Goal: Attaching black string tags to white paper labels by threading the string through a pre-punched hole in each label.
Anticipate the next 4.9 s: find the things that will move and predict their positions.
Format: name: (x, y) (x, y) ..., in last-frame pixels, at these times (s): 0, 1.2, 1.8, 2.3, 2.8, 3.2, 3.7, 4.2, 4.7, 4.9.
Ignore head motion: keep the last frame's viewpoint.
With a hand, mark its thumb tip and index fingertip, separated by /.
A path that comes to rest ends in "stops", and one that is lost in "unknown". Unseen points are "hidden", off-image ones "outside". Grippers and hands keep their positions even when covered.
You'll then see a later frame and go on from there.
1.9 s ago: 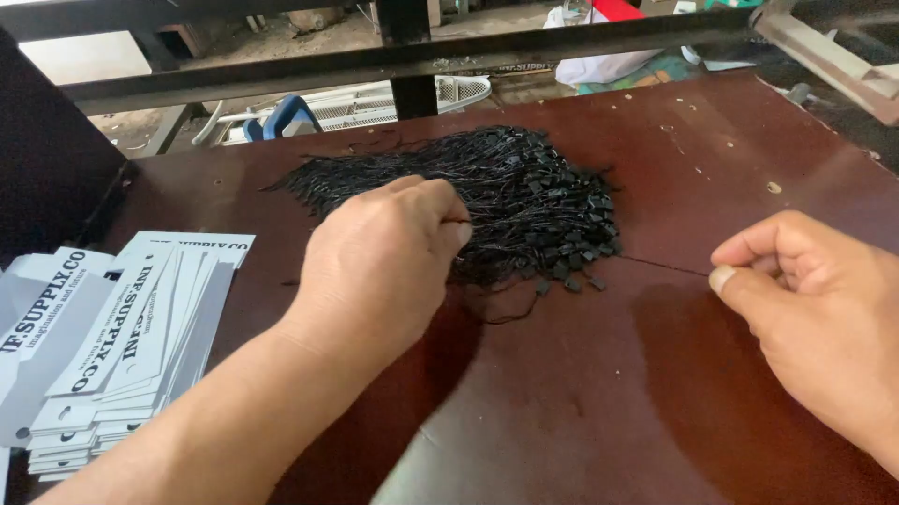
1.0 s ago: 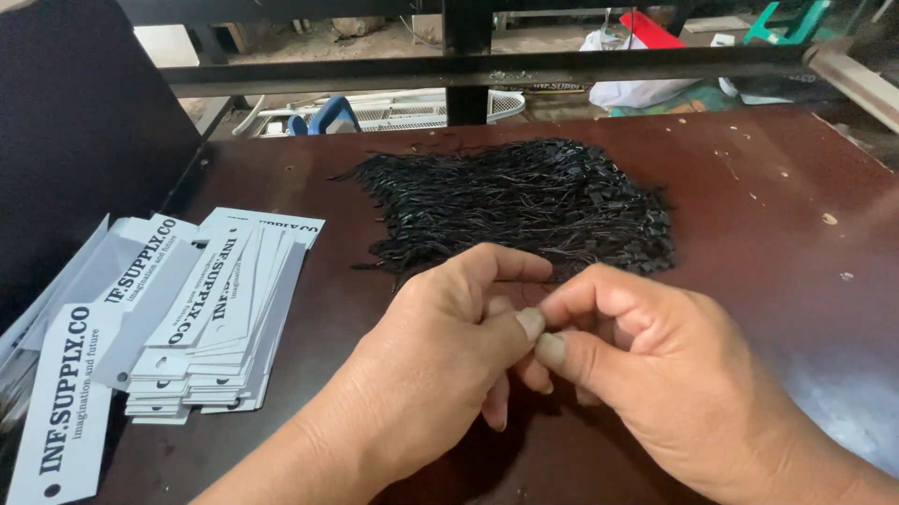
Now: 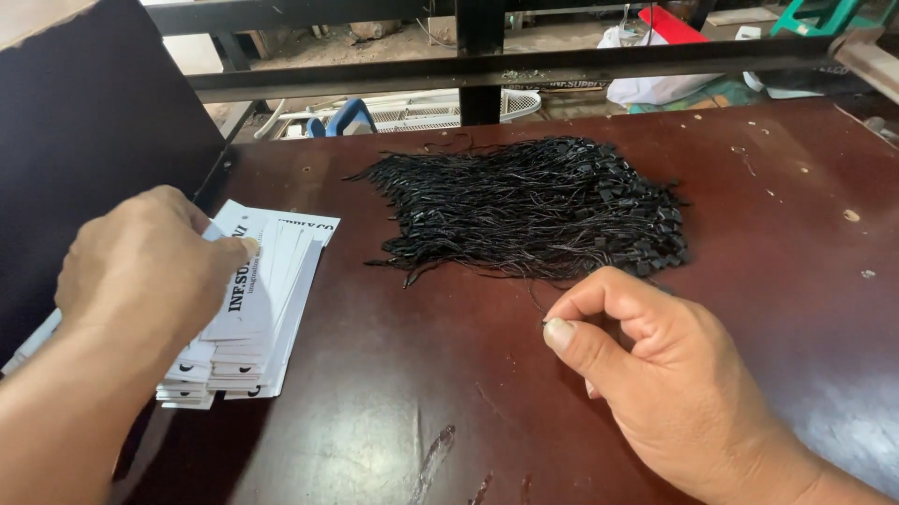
white paper label: (242, 274) (530, 400) (556, 328) (556, 323) (535, 384) (530, 388) (543, 387) (568, 397) (659, 403) (647, 383)
black string tag: (538, 302) hidden hidden hidden hidden hidden hidden hidden hidden (580, 306)
left hand: (245, 245)/(202, 234) (537, 357)/(540, 303) (550, 364)/(575, 310) (563, 341)/(592, 292) (551, 340)/(571, 305) (550, 328)/(567, 304) (562, 317)/(574, 304) (572, 307)/(580, 308) (544, 321)/(544, 334) (538, 286)/(533, 307)
right hand: (555, 330)/(558, 350) (568, 314)/(567, 328) (581, 309)/(571, 334) (582, 305)/(572, 327) (575, 298)/(567, 317) (578, 305)/(570, 320) (561, 300)/(552, 312) (566, 300)/(560, 309) (610, 297)/(564, 323) (608, 318)/(570, 322)

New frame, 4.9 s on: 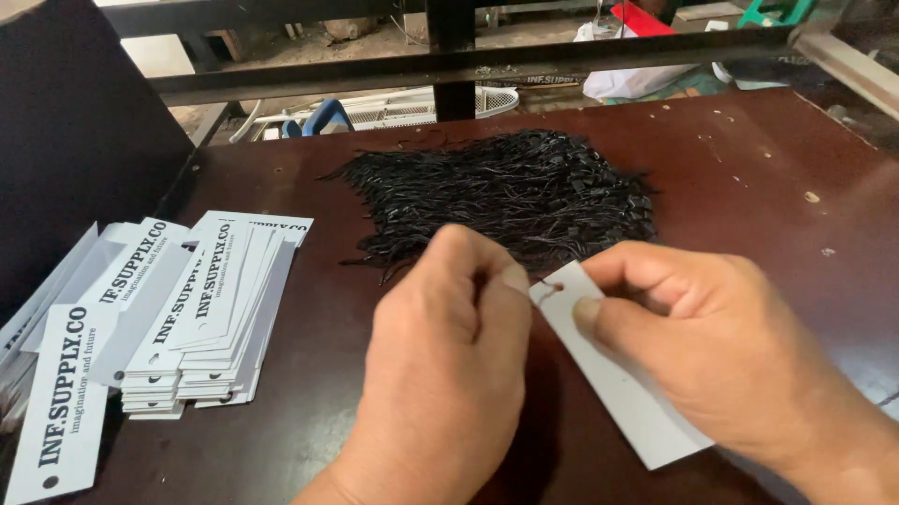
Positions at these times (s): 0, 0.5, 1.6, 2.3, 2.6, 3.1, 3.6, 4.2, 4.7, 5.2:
white paper label: (618, 368) (789, 298) (773, 166) (740, 167) stops
black string tag: (545, 293) (592, 273) (767, 259) stops
black string tag: hidden (546, 307) (546, 307) (546, 307) (546, 307) (542, 304) (564, 322) (571, 367) (596, 292) (583, 295)
left hand: (509, 276)/(505, 298) (474, 290)/(491, 309) (666, 405)/(654, 404) (280, 279)/(222, 274) (331, 291)/(311, 271) (517, 341)/(499, 354) (536, 333)/(520, 354) (539, 335)/(519, 364) (528, 301)/(521, 310) (453, 273)/(459, 283)
right hand: (582, 307)/(546, 312) (760, 257)/(737, 250) (790, 200)/(766, 180) (708, 240)/(694, 220) (649, 314)/(639, 310) (598, 318)/(567, 295) (596, 333)/(578, 330) (592, 348)/(606, 363) (659, 271)/(659, 280) (719, 305)/(708, 305)

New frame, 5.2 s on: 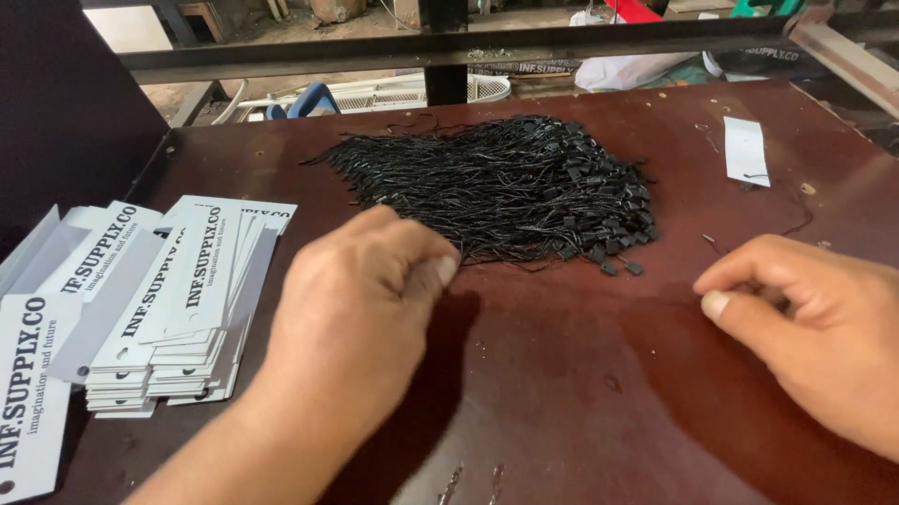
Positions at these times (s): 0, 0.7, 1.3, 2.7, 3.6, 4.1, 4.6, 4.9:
white paper label: (204, 267) (204, 267) (194, 243) (505, 318) (525, 400) (524, 396) (528, 399) (539, 403)
black string tag: (576, 283) (503, 340) (500, 336) hidden hidden hidden hidden hidden
left hand: (443, 260)/(449, 271) (486, 319)/(509, 267) (227, 266)/(144, 300) (484, 313)/(465, 272) (513, 306)/(552, 315) (512, 309)/(532, 316) (520, 310)/(520, 318) (529, 314)/(501, 326)
right hand: (714, 294)/(702, 294) (492, 348)/(492, 370) (511, 337)/(519, 356) (541, 300)/(546, 316) (539, 299)/(545, 313) (529, 307)/(537, 325) (526, 314)/(531, 344) (544, 325)/(517, 338)

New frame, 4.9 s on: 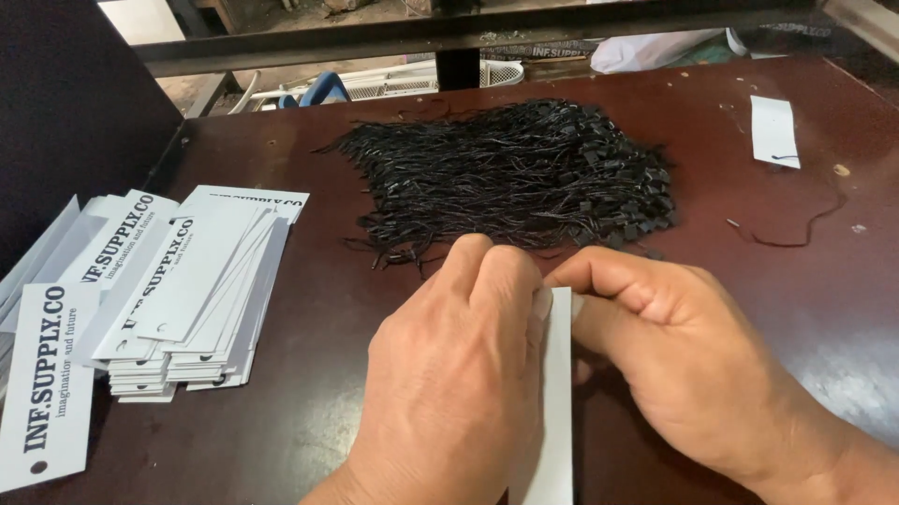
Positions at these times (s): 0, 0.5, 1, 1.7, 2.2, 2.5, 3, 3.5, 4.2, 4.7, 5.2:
white paper label: (552, 396) (568, 356) (758, 377) (849, 276) (803, 173) (782, 124) (759, 125) stops
black string tag: hidden (494, 274) (555, 303) (707, 321) (820, 272) (791, 292) (792, 271) (795, 223) stops
left hand: (542, 305)/(513, 317) (430, 262)/(437, 291) (379, 265)/(375, 288) (630, 385)/(625, 373) (828, 367)/(814, 361) (845, 377)/(814, 358) (468, 269)/(491, 274) (481, 280)/(496, 292) (478, 286)/(493, 291) (486, 292)/(497, 297) (599, 253)/(597, 270)
right hand: (558, 316)/(530, 329) (606, 300)/(585, 300) (725, 290)/(722, 265) (802, 245)/(775, 247) (878, 181)/(858, 176) (835, 170)/(811, 170) (719, 185)/(699, 169) (645, 248)/(627, 241) (642, 260)/(630, 249) (647, 257)/(655, 275) (662, 243)/(663, 248)

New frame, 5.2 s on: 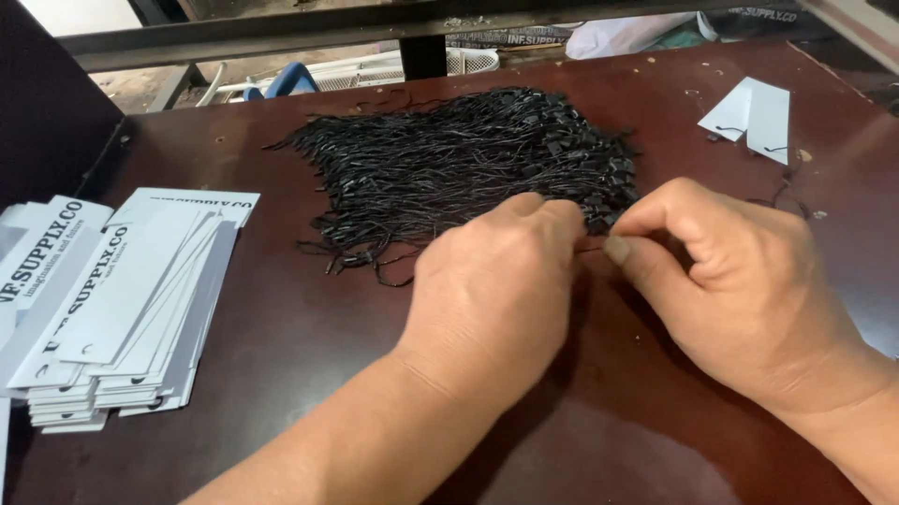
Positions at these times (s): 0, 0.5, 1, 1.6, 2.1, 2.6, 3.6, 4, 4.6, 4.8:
white paper label: (129, 285) (129, 285) (129, 285) (129, 285) (129, 285) (148, 260) (75, 219) (69, 205) (309, 297) (355, 313)
black string tag: (590, 250) (589, 237) (509, 283) (478, 315) (464, 315) hidden hidden hidden hidden hidden
left hand: (560, 250)/(558, 267) (392, 225)/(405, 243) (468, 295)/(465, 300) (477, 273)/(498, 262) (418, 276)/(423, 264) (151, 268)/(106, 284) (51, 221)/(44, 241) (14, 189)/(33, 239) (255, 299)/(281, 285) (321, 326)/(294, 367)
right hand: (623, 238)/(625, 242) (696, 233)/(667, 231) (560, 279)/(558, 257) (469, 324)/(481, 350) (466, 325)/(476, 337) (472, 328)/(483, 348) (471, 329)/(482, 350) (469, 329)/(480, 350) (482, 324)/(488, 341) (480, 325)/(491, 345)

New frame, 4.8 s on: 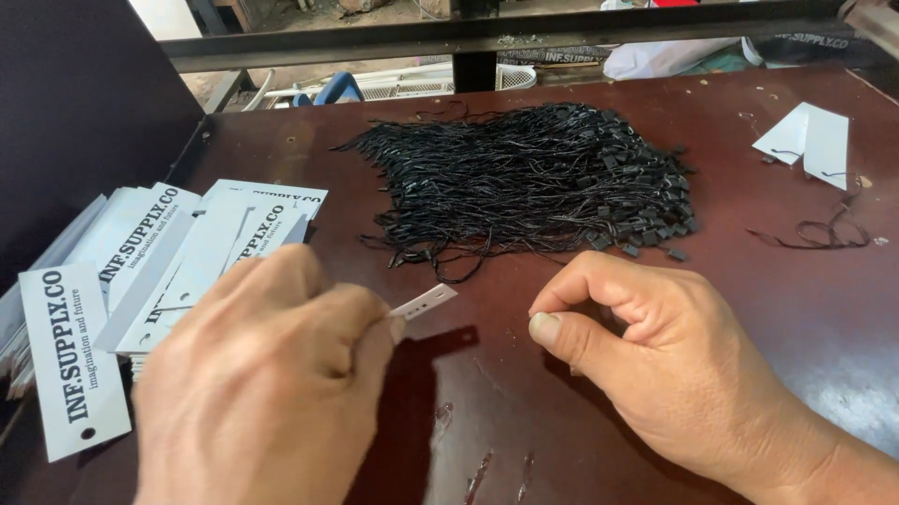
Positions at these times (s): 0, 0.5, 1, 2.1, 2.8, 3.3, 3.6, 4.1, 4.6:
white paper label: (421, 303) (505, 371) (543, 364) (611, 381) (697, 392) (679, 390) (671, 413) (713, 338) (813, 264)
black string tag: hidden (560, 322) (555, 276) hidden hidden hidden hidden (668, 293) (712, 306)
left hand: (392, 312)/(364, 348) (517, 288)/(504, 294) (568, 290)/(562, 285) (543, 293)/(537, 292) (589, 281)/(590, 306) (583, 300)/(585, 313) (603, 311)/(599, 316) (590, 342)/(578, 375) (604, 429)/(616, 399)
right hand: (540, 323)/(548, 342) (550, 308)/(552, 327) (556, 296)/(552, 310) (579, 315)/(540, 314) (648, 323)/(611, 335) (646, 340)/(620, 342) (661, 323)/(636, 319) (752, 259)/(741, 249) (828, 204)/(824, 194)

